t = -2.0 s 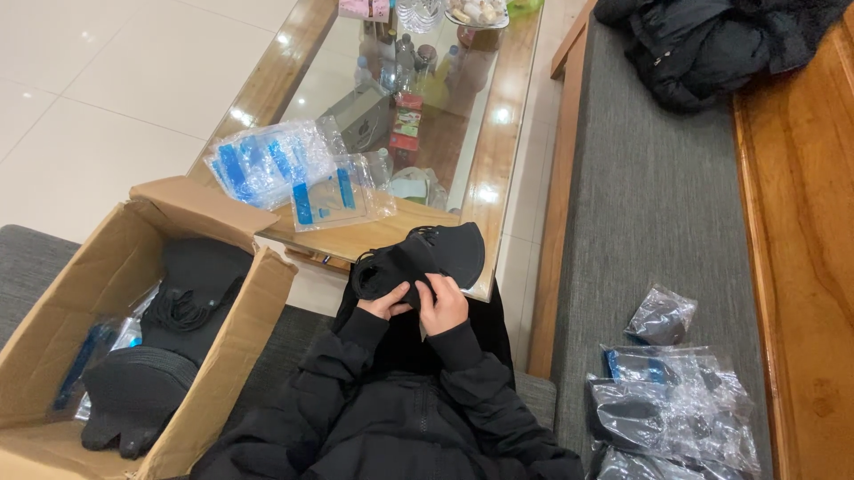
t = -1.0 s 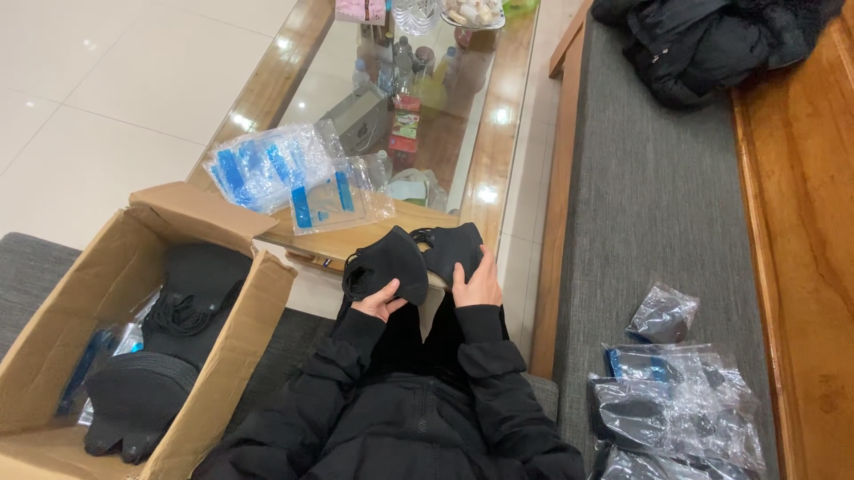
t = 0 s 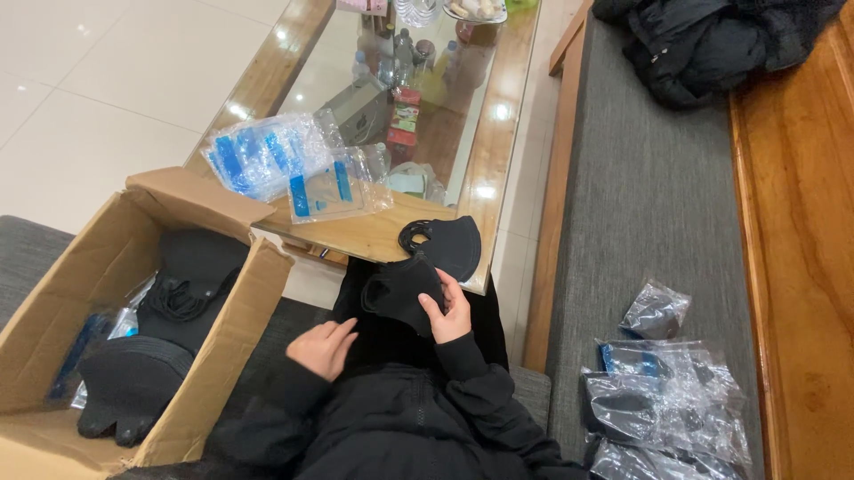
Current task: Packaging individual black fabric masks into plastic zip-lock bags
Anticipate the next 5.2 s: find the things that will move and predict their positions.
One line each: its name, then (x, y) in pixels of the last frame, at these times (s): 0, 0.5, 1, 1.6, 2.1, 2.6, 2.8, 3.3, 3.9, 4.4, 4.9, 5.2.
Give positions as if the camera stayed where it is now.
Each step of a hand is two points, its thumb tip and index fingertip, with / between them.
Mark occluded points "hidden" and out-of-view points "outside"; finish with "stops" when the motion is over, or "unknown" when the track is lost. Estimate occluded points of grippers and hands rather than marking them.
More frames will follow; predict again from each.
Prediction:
stack of black fabric masks: (404, 292) (402, 293) (405, 291) (414, 274) (402, 278) (378, 277) (375, 275) (381, 273) (377, 272) (386, 269) (388, 278) (387, 280)
black fabric mask: hidden hidden hidden hidden hidden (408, 264) (403, 262) (431, 243) (444, 242) stops
left hand: (357, 336)/(357, 321) (302, 353)/(322, 324) (345, 317)/(369, 325) (401, 323)/(407, 310) (415, 294)/(409, 286) (403, 281)/(389, 277) (401, 277)/(392, 273) (403, 290)/(398, 289) (393, 288)/(390, 290) (400, 278)/(391, 265) (406, 290)/(393, 273) (408, 290)/(387, 273)
right hand: (421, 294)/(436, 267) (420, 297)/(433, 271) (422, 296)/(437, 270) (432, 283)/(450, 258) (424, 288)/(447, 256) (415, 290)/(415, 282) (417, 286)/(418, 278) (448, 264)/(455, 259) (460, 263)/(477, 249) (453, 267)/(464, 252) (415, 270)/(424, 244) (412, 273)/(418, 252)

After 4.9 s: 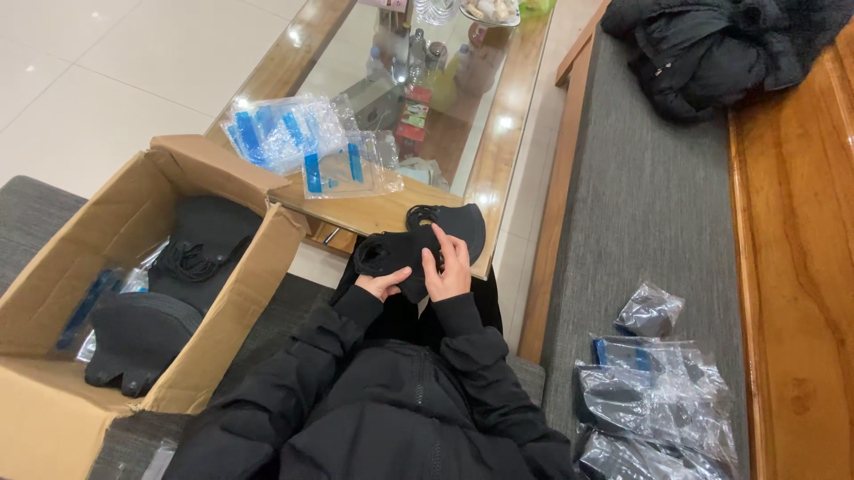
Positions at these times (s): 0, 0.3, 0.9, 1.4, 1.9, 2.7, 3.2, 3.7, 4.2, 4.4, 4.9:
black fabric mask: hidden hidden (409, 240) (452, 225) (454, 229) (459, 229) (459, 229) (459, 229) hidden hidden hidden
black fabric mask: hidden hidden hidden hidden hidden hidden hidden (420, 237) (452, 228) stops
left hand: (414, 271)/(400, 256) (415, 271)/(394, 256) (411, 269)/(397, 257) (399, 260)/(398, 259) (405, 253)/(401, 247) (421, 276)/(403, 262) (422, 277)/(403, 263) (419, 268)/(404, 264) (397, 257)/(396, 260) (401, 256)/(400, 262) (404, 256)/(401, 257)
right hand: (425, 250)/(435, 225) (422, 252)/(430, 232) (426, 259)/(427, 252) (463, 246)/(474, 238) (462, 247)/(479, 234) (426, 258)/(442, 231) (427, 258)/(433, 254) (428, 259)/(431, 253) (460, 243)/(470, 240) (462, 241)/(474, 236) (458, 243)/(476, 231)

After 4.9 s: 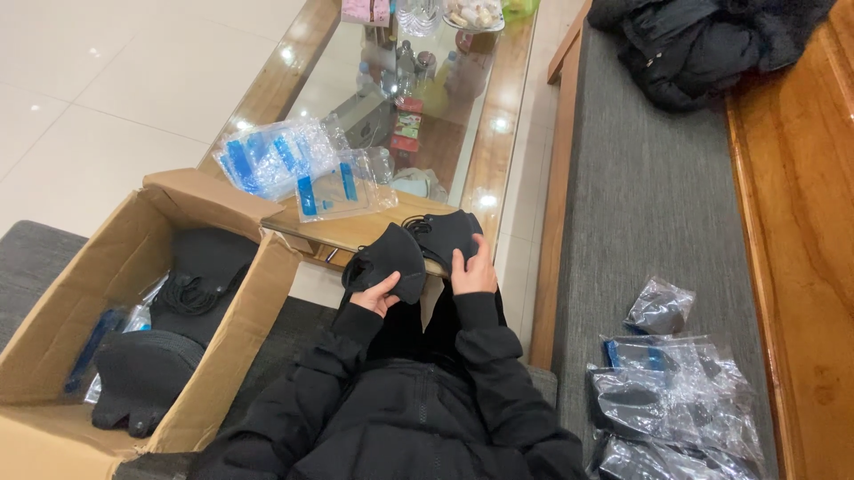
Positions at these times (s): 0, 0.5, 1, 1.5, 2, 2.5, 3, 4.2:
stack of black fabric masks: (390, 263) (397, 269) (399, 278) (398, 274) (381, 277) (388, 269) stops
black fabric mask: hidden hidden hidden hidden (402, 262) (430, 235) (451, 236) (450, 236)
left hand: (401, 270)/(398, 271) (415, 282)/(410, 282) (423, 292)/(404, 276) (419, 288)/(402, 274) (413, 276)/(401, 274) (404, 268)/(399, 283) (400, 268)/(394, 278) (408, 274)/(403, 273)
right hand: (455, 252)/(472, 237) (416, 272)/(432, 240) (424, 265)/(430, 238) (420, 269)/(432, 246) (413, 274)/(420, 270) (440, 256)/(442, 254) (460, 255)/(466, 256) (458, 259)/(468, 242)

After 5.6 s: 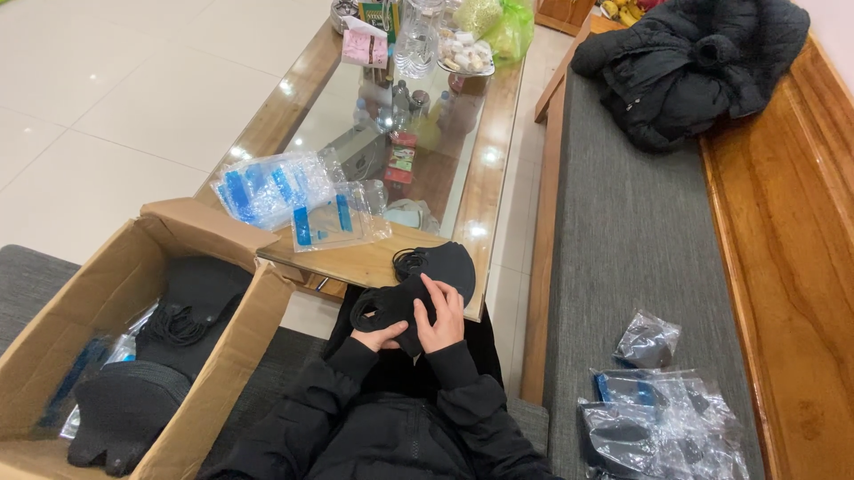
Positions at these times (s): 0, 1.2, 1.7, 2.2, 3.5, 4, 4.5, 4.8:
stack of black fabric masks: (391, 309) (373, 292) (376, 294) (384, 298) (395, 310) (376, 300) stops
black fabric mask: hidden hidden hidden hidden hidden (399, 289) (440, 267) (441, 269)
left hand: (414, 323)/(402, 310) (389, 302)/(386, 309) (386, 300)/(385, 313) (393, 307)/(390, 318) (411, 324)/(400, 310) (402, 312)/(387, 304) (385, 302)/(384, 317) (387, 301)/(383, 320)
right hand: (417, 302)/(422, 276) (444, 284)/(449, 281) (452, 284)/(468, 274) (449, 285)/(469, 272) (417, 298)/(427, 284) (406, 314)/(403, 304) (443, 286)/(454, 278) (450, 285)/(467, 271)

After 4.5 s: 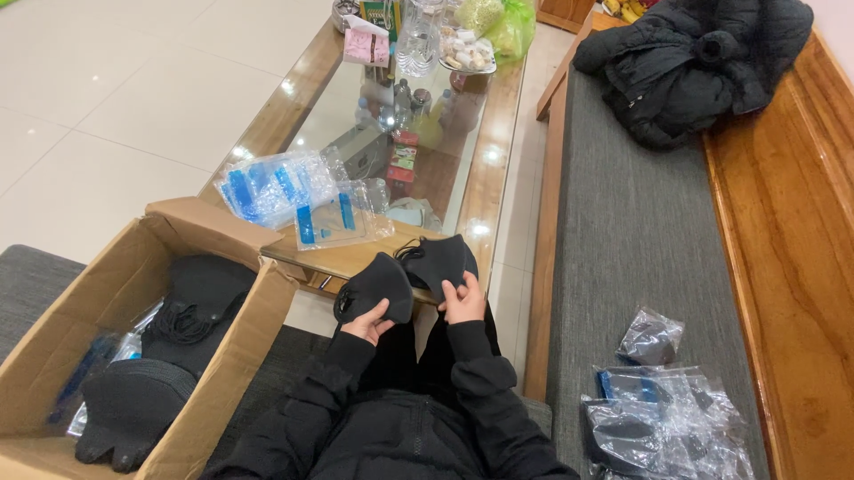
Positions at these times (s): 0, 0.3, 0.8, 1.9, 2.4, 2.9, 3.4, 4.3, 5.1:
stack of black fabric masks: (376, 289) (379, 290) (382, 292) (389, 307) (372, 297) (377, 291) (381, 293) (397, 306) (374, 300)
black fabric mask: hidden hidden hidden hidden (398, 283) (444, 265) stops
left hand: (387, 297)/(386, 312) (389, 296)/(385, 315) (392, 296)/(392, 311) (408, 312)/(396, 302) (402, 306)/(393, 302) (390, 297)/(388, 301) (389, 298)/(391, 306) (413, 318)/(405, 309) (404, 306)/(393, 299)
right hand: (444, 282)/(456, 274) (452, 281)/(469, 266) (454, 281)/(470, 264) (410, 298)/(416, 293) (418, 297)/(419, 289) (456, 281)/(464, 277) (460, 282)/(472, 271) (419, 294)/(428, 268) (409, 307)/(410, 299)

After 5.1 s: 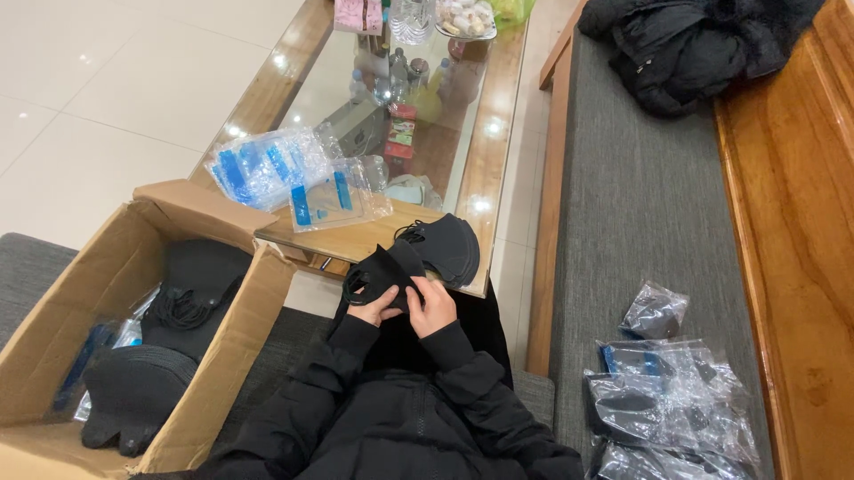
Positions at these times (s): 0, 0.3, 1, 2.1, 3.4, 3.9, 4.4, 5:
black fabric mask: (399, 267) (402, 266) (440, 242) (442, 240) (442, 240) hidden hidden hidden
black fabric mask: hidden hidden hidden hidden (401, 267) (440, 241) stops
left hand: (403, 285)/(392, 278) (406, 288)/(393, 282) (387, 275)/(386, 291) (400, 283)/(387, 275) (402, 289)/(387, 279) (383, 278)/(382, 289) (390, 286)/(385, 286) (398, 288)/(387, 277)
right hand: (409, 286)/(409, 278) (416, 279)/(419, 273) (452, 256)/(466, 246) (441, 256)/(449, 244) (419, 284)/(418, 279) (456, 260)/(460, 254) (457, 263)/(468, 247) (429, 268)/(433, 255)

